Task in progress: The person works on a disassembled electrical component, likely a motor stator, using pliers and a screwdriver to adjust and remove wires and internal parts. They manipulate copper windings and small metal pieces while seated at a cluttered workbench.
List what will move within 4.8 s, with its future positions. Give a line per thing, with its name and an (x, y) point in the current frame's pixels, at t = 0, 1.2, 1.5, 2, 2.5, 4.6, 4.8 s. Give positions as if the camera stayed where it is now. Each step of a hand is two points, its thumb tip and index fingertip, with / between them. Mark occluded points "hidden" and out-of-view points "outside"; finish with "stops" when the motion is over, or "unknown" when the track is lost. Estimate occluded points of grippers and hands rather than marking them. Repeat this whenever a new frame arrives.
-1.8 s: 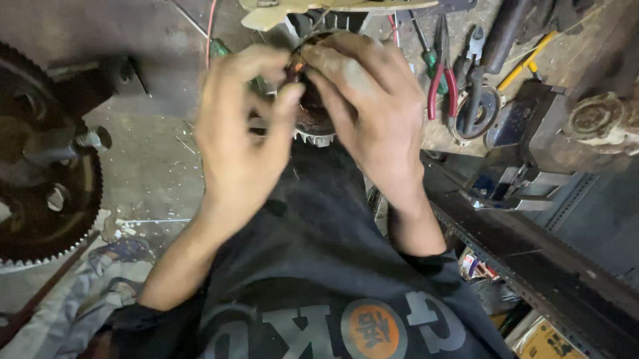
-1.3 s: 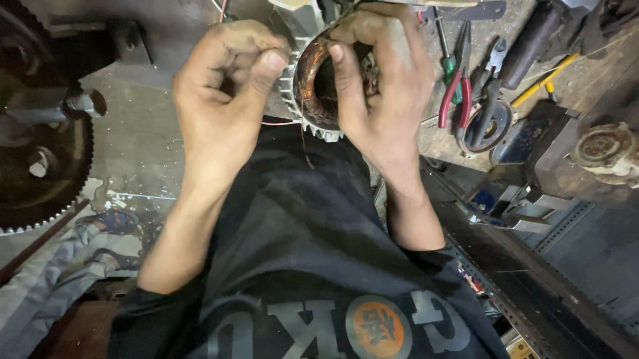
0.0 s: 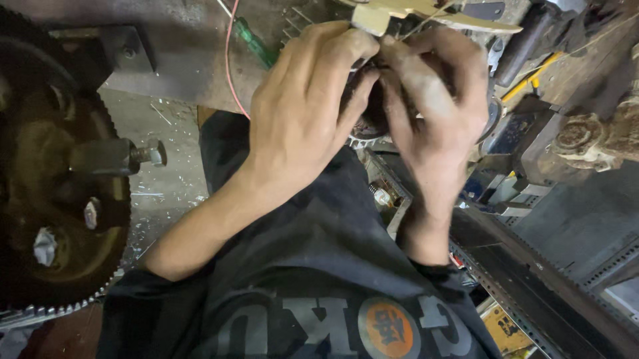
finned motor stator with copper windings: (364, 92) (388, 87) (385, 90) (378, 87) (386, 90) hidden (368, 102)
red-handled needle-nose pliers: (470, 83) (470, 83) (470, 83) (470, 83) (461, 76) (388, 139) (391, 140)
left hand: (367, 73)/(360, 49) (371, 76)/(364, 49) (365, 67)/(363, 53) (353, 58)/(351, 46) (337, 88)/(363, 54) unknown
right hand: (390, 78)/(397, 51) (440, 93)/(445, 78) (403, 94)/(426, 71) (404, 105)/(414, 94) (441, 107)/(462, 94) (371, 150)/(401, 166) (369, 154)/(400, 173)

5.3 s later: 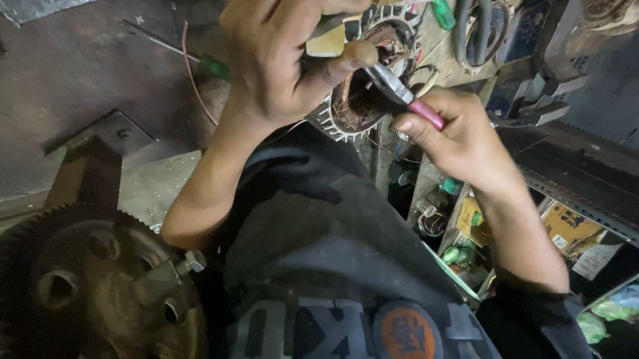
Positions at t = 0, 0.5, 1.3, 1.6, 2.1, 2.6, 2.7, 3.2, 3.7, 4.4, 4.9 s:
finned motor stator with copper windings: (371, 75) (369, 77) (360, 85) (362, 83) (359, 86) (348, 76) (350, 76) (350, 82) (346, 79) (349, 66) (356, 72)
red-handled needle-nose pliers: (407, 99) (407, 100) (406, 126) (441, 144) (419, 97) (419, 76) (413, 69) (398, 48) (374, 52) (388, 37) (429, 11)
left hand: (361, 71)/(354, 11) (336, 90)/(347, 8) (305, 71)/(337, 16) (329, 72)/(332, 23) (335, 73)/(366, 31) (336, 47)/(324, 42) (323, 67)/(316, 54) (300, 109)/(306, 91) (297, 91)/(295, 78) (292, 55)/(250, 12) (296, 58)/(274, 5)
right hand: (398, 126)/(412, 131) (399, 118)/(420, 114) (401, 136)/(417, 130) (417, 151)/(414, 137) (414, 100)/(432, 99) (415, 87)/(439, 81) (414, 80)/(436, 71) (412, 68)/(429, 50) (406, 65)/(411, 34) (393, 73)/(418, 37) (446, 52)/(470, 41)

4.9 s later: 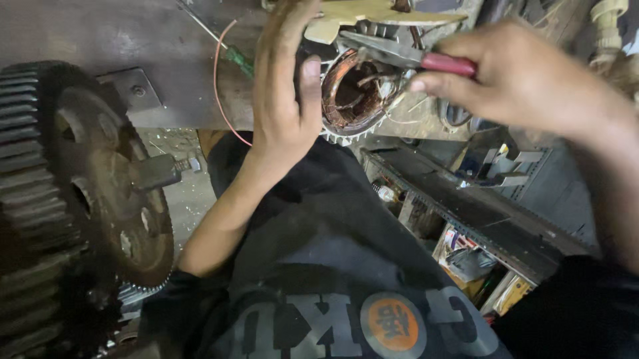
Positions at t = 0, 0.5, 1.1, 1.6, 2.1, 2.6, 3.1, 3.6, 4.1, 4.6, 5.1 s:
red-handled needle-nose pliers: (417, 59) (494, 24) (490, 97) (473, 135) (416, 79) stops
black-handled wire cutters: (454, 105) (454, 105) (454, 105) (454, 105) (454, 105) (454, 105) (454, 105) (463, 67) (499, 116) (467, 164) (469, 157)
length of red wire: hidden (429, 44) (428, 70) (430, 122) (437, 132) (421, 180) (443, 140) (411, 134) (369, 151) (378, 141) (378, 137)
cream insulation sleeve: hidden hidden hidden (481, 128) (482, 142) (481, 199) (485, 119) (449, 104) (462, 125) (472, 136) (470, 128)
left hand: (310, 60)/(303, 14) (336, 100)/(332, 78) (436, 99)/(435, 53) (431, 174)/(431, 159) (447, 194)/(454, 185) (481, 214)/(479, 213) (477, 152)/(480, 133) (443, 127)/(445, 115) (454, 147)/(462, 123) (445, 150)/(458, 140) (439, 148)/(459, 139)
right hand: (427, 91)/(446, 90) (474, 57)/(496, 66) (467, 106)/(491, 116) (463, 138)/(468, 138) (415, 89)/(429, 83) (461, 184)/(445, 170) (473, 135)/(455, 122) (433, 91)/(466, 76) (472, 124)/(463, 120) (442, 169)/(449, 153) (438, 155)/(464, 139)

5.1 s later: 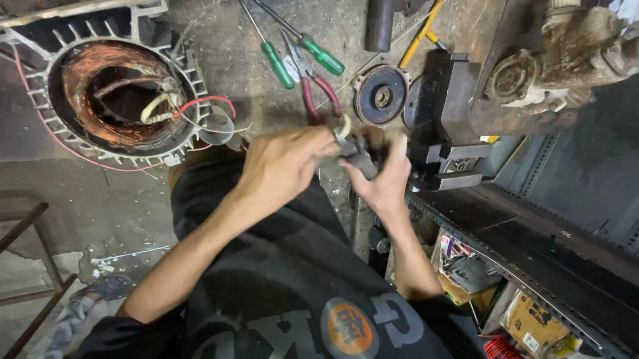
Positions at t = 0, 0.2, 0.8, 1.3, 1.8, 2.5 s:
black-handled wire cutters: (359, 160) (351, 149) (386, 79) (337, 55) (326, 54) (326, 54)
length of red wire: (245, 147) (263, 131) (306, 96) (244, 151) (207, 266) outside
left hand: (314, 152)/(329, 139) (315, 141)/(324, 129) (311, 104)/(317, 96) (327, 149)/(316, 151) outside (168, 117)/(143, 101)
right hand: (340, 159)/(369, 137) (332, 148)/(348, 134) (369, 90)/(366, 101) (345, 74)/(363, 62) (350, 174)/(348, 173) outside

